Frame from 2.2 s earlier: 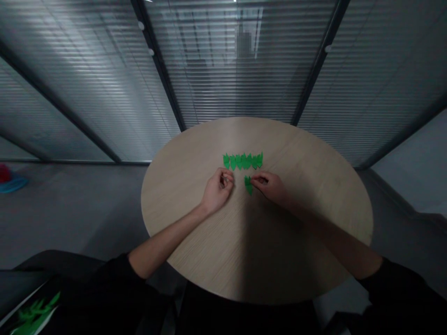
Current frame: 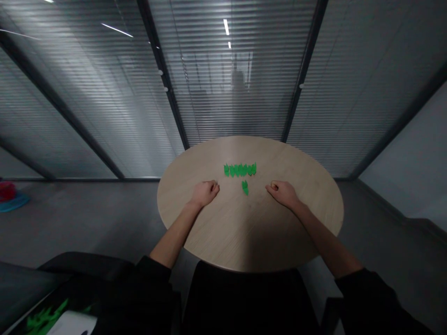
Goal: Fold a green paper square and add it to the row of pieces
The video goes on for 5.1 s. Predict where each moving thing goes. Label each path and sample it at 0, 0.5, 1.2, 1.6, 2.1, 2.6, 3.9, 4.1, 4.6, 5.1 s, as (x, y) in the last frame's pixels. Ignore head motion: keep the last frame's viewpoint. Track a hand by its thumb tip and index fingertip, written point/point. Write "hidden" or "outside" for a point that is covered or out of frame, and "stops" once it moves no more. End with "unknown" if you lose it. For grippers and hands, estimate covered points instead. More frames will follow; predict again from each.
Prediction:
folded green paper piece: (245, 187) (245, 187) (245, 187) (245, 187) (244, 189) (240, 195) (263, 172) (261, 169) stops
left hand: (218, 186)/(214, 193) (218, 186)/(215, 193) (218, 186)/(214, 192) (219, 185)/(215, 192) (230, 186)/(226, 190) (239, 192)/(238, 193) (239, 190)/(237, 194) stops
right hand: (267, 187)/(276, 192) (267, 187)/(275, 193) (254, 186)/(251, 181) (248, 186)/(246, 187) (245, 188)/(246, 193) (243, 193)/(243, 195) (265, 171)/(264, 173) (264, 168)/(263, 169) (262, 166)/(258, 167) (268, 174)/(266, 172)

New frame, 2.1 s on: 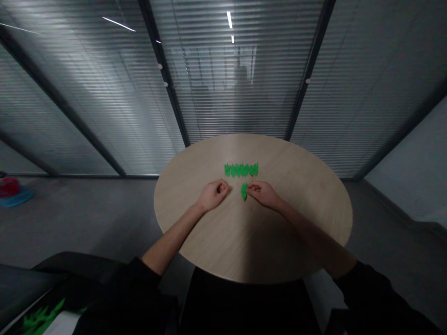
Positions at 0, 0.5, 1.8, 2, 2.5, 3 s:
folded green paper piece: (244, 192) (241, 197) (265, 173) (264, 169) stops
left hand: (230, 187)/(226, 192) (240, 194)/(238, 195) (239, 192)/(238, 196) stops
right hand: (246, 190)/(247, 195) (243, 196)/(244, 198) (268, 171)/(267, 173) (267, 168)/(265, 169) (264, 166)/(261, 167) (271, 174)/(269, 172)

